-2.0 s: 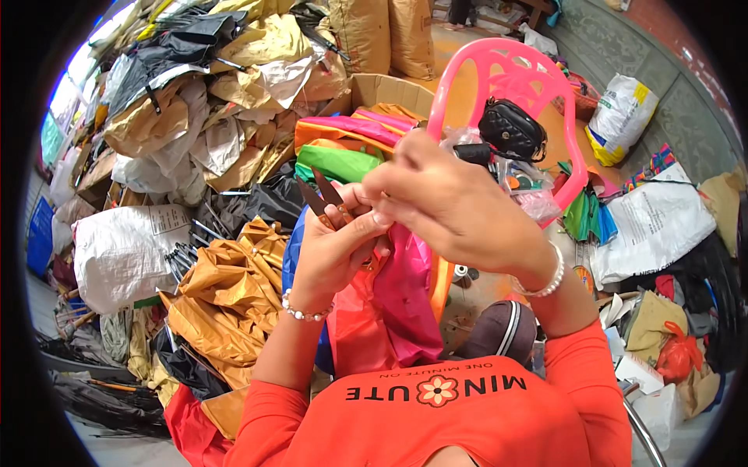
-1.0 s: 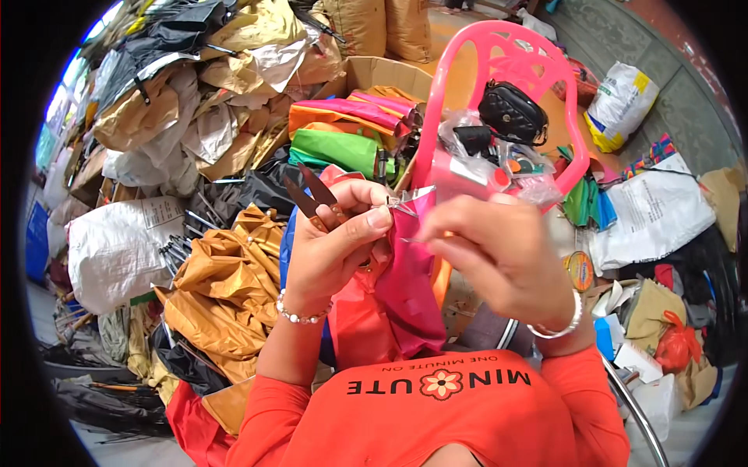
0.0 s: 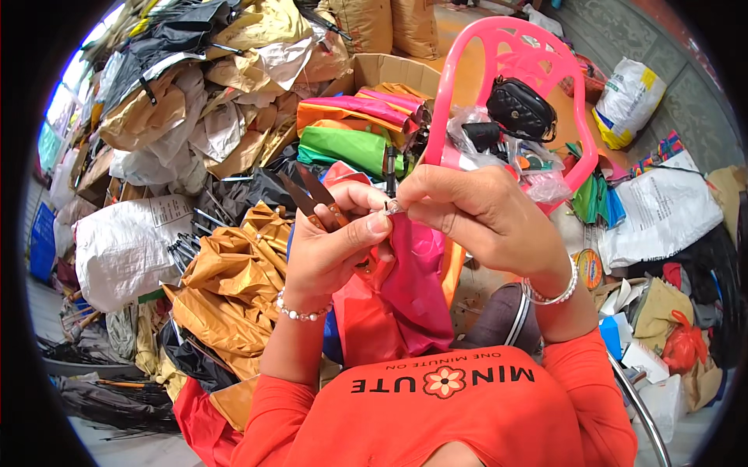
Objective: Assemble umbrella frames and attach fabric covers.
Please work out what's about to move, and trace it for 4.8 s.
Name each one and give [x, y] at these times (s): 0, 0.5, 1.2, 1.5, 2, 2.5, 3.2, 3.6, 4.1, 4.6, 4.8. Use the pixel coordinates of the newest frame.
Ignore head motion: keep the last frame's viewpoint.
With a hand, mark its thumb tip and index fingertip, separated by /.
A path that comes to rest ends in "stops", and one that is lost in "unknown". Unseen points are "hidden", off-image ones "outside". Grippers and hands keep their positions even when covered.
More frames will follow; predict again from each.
rainbow umbrella with silver lining: [386, 286] [384, 284] [388, 284] [396, 281] [376, 278] [397, 276] [402, 281] [396, 284] [400, 288] [363, 246] [356, 235]
thread snips: [318, 203] [318, 202] [324, 210] [333, 204] [301, 191] [355, 165] [338, 215] [341, 232] [377, 235] [386, 338] [344, 323]
needle with white thread: [395, 207] [395, 207] [381, 210] [413, 186] [473, 234] [525, 205] [433, 201] [514, 102] [482, 88] hidden hidden
left hand: [380, 224]/[384, 207] [381, 221]/[384, 203] [387, 226]/[384, 210] [384, 218]/[388, 210] [332, 198]/[350, 212] [406, 179]/[408, 188] [382, 206]/[393, 210] [367, 188]/[382, 195] [371, 248]/[390, 227] [384, 361]/[418, 323] [335, 334]/[408, 306]
right hand: [432, 219]/[414, 211] [444, 215]/[420, 204] [408, 221]/[382, 202] [388, 112]/[365, 96] [576, 216]/[571, 210] [620, 174]/[608, 157] [460, 137]/[446, 138] outside outside [357, 142]/[359, 171] [349, 174]/[347, 180]

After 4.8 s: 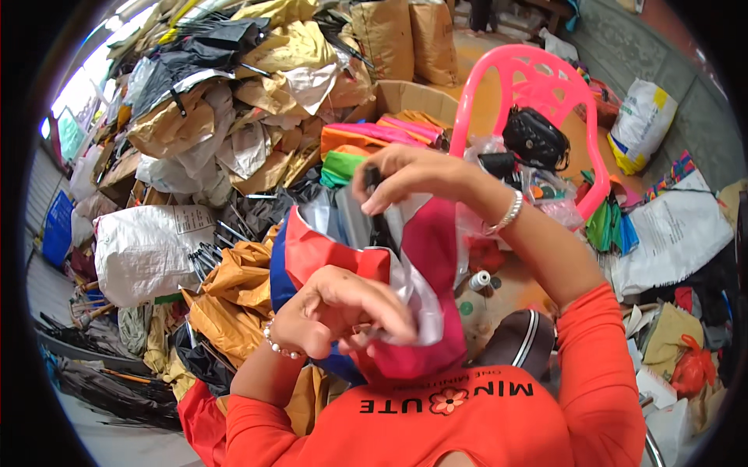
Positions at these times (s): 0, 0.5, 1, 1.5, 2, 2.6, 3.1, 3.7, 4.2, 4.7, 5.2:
rainbow umbrella with silver lining: [372, 257] [326, 39] outside [205, 22] outside [461, 197] [466, 190] [465, 188] [441, 179] [455, 183] [459, 186]
needle with white thread: hidden hidden hidden hidden [486, 165] [665, 333] [679, 357] hidden hidden hidden hidden
red tagging gun with grey trigger: hidden hidden hidden hidden hidden hidden [589, 393] [589, 393] [589, 393] [539, 418] [532, 403]
left hand: [347, 338]/[412, 319] [347, 71]/[377, 72] outside [225, 19]/[246, 11] [317, 80]/[325, 80] [409, 289]/[390, 269] [409, 277]/[399, 257] [411, 251]/[409, 237] [367, 213]/[370, 204] [383, 211]/[389, 204] [397, 230]/[399, 222]
right hand: [368, 203]/[366, 207] [390, 179]/[379, 159] [434, 108]/[423, 103] [464, 306]/[460, 290] unknown

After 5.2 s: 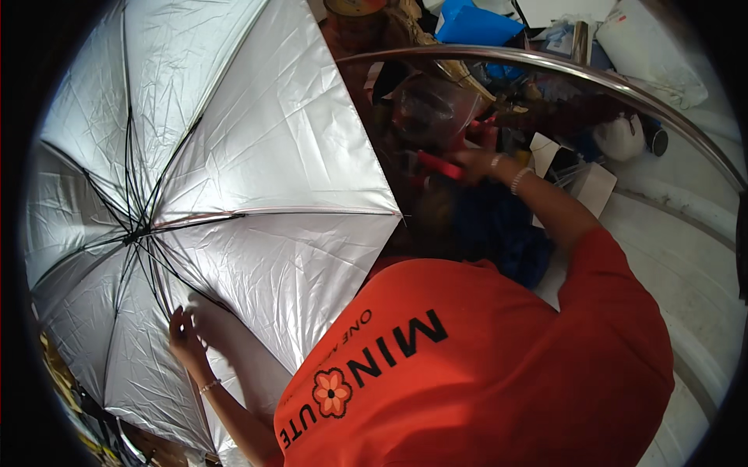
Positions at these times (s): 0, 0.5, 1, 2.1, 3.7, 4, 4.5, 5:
rainbow umbrella with silver lining: [140, 233] [143, 232] [140, 237] [141, 236] [142, 237] [141, 239] [137, 243] [99, 278]
red tagging gun with grey trigger: [444, 166] [161, 336] [201, 271] [202, 263] [206, 259] [205, 258] [195, 268] [151, 82]
left hand: [188, 318]/[182, 308] [204, 276]/[193, 264] [203, 274]/[188, 270] [200, 276]/[193, 270] [199, 278]/[195, 272] unknown
right hand: [456, 181]/[448, 170] [269, 229]/[247, 221] [207, 259]/[215, 264] [206, 251]/[210, 267] [208, 258]/[214, 271] [207, 259]/[214, 274] [207, 257]/[212, 270] [222, 41]/[225, 35]

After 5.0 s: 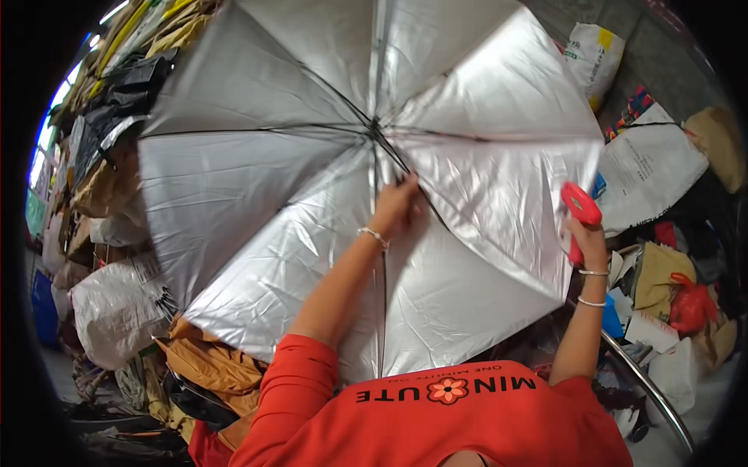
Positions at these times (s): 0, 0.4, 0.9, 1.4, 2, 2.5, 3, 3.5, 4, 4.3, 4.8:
rainbow umbrella with silver lining: [373, 130] [397, 176] [403, 171] [405, 173] [401, 172] [401, 171] [403, 172] [406, 157] [408, 155] [401, 149] [409, 152]
thread snips: [359, 222] [357, 216] [362, 225] [368, 234] [361, 233] [362, 231] [364, 232] [361, 184] hidden hidden hidden
red tagging gun with grey trigger: [580, 216] [583, 181] [448, 215] [415, 249] [417, 250] [418, 248] [415, 246] [628, 291] [501, 365] [501, 362] hidden
left hand: [421, 200]/[422, 206] [372, 223]/[375, 218] [385, 253]/[389, 237] [389, 242]/[387, 230] [383, 240]/[379, 232] [384, 240]/[380, 232] [386, 242]/[383, 233] [374, 194]/[380, 195] [375, 262]/[373, 248] [359, 249]/[356, 235] [366, 260]/[367, 248]
right hand: [571, 221]/[568, 217] [571, 197]/[571, 192] [439, 221]/[432, 222] [411, 242]/[399, 251] [418, 244]/[401, 249] [416, 244]/[401, 250] [415, 245]/[401, 250] [614, 301]/[609, 287] [496, 377]/[509, 357] [507, 376]/[513, 368] [525, 379]/[542, 366]

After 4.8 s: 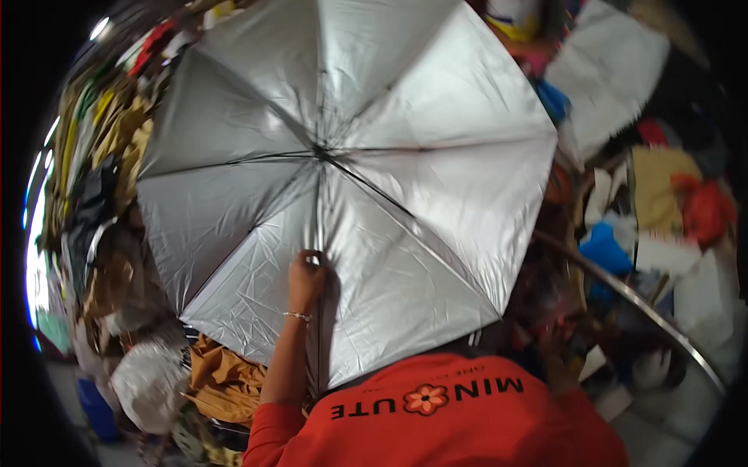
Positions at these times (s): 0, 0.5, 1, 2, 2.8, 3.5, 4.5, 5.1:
rainbow umbrella with silver lining: [321, 154] [326, 153] [328, 154] [333, 154] [337, 153] [278, 9] [352, 159] [353, 160]
thread snips: hidden hidden [318, 260] [314, 259] hidden hidden [332, 266] [328, 265]
red tagging gun with cream trigger: [561, 327] [612, 221] [338, 267] [346, 271] [349, 201] hidden [350, 269] [348, 285]
left hand: [319, 270]/[318, 259] [329, 267]/[327, 257] [329, 269]/[329, 260] [329, 263]/[332, 263] [339, 265]/[342, 266] [294, 165]/[289, 159] [341, 273]/[341, 268] [343, 273]/[345, 270]
right hand: [542, 333]/[555, 316] [614, 272]/[617, 224] [346, 257]/[344, 261] [361, 268]/[349, 271] [362, 186]/[345, 185] unknown

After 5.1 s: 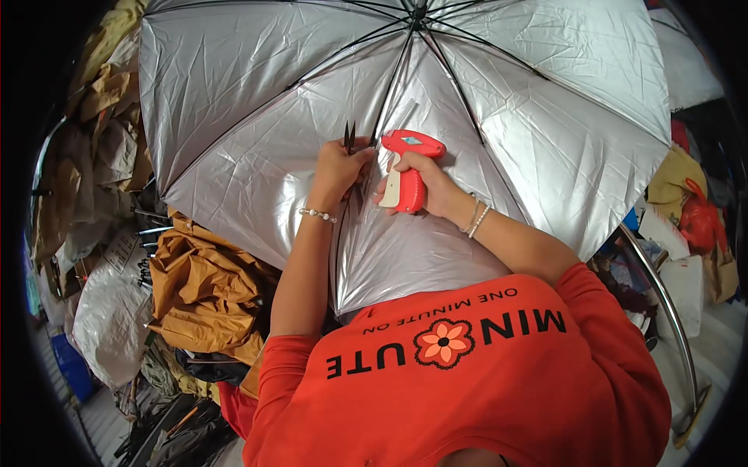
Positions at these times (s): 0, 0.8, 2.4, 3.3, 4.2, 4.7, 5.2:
red tagging gun with cream trigger: [408, 167] [502, 160] hidden hidden hidden hidden hidden
right hand: [402, 165]/[390, 170] [505, 177]/[484, 166] [510, 123]/[455, 100] [320, 220]/[313, 221] [207, 153]/[213, 128] [221, 93]/[222, 95] [575, 32]/[571, 7]

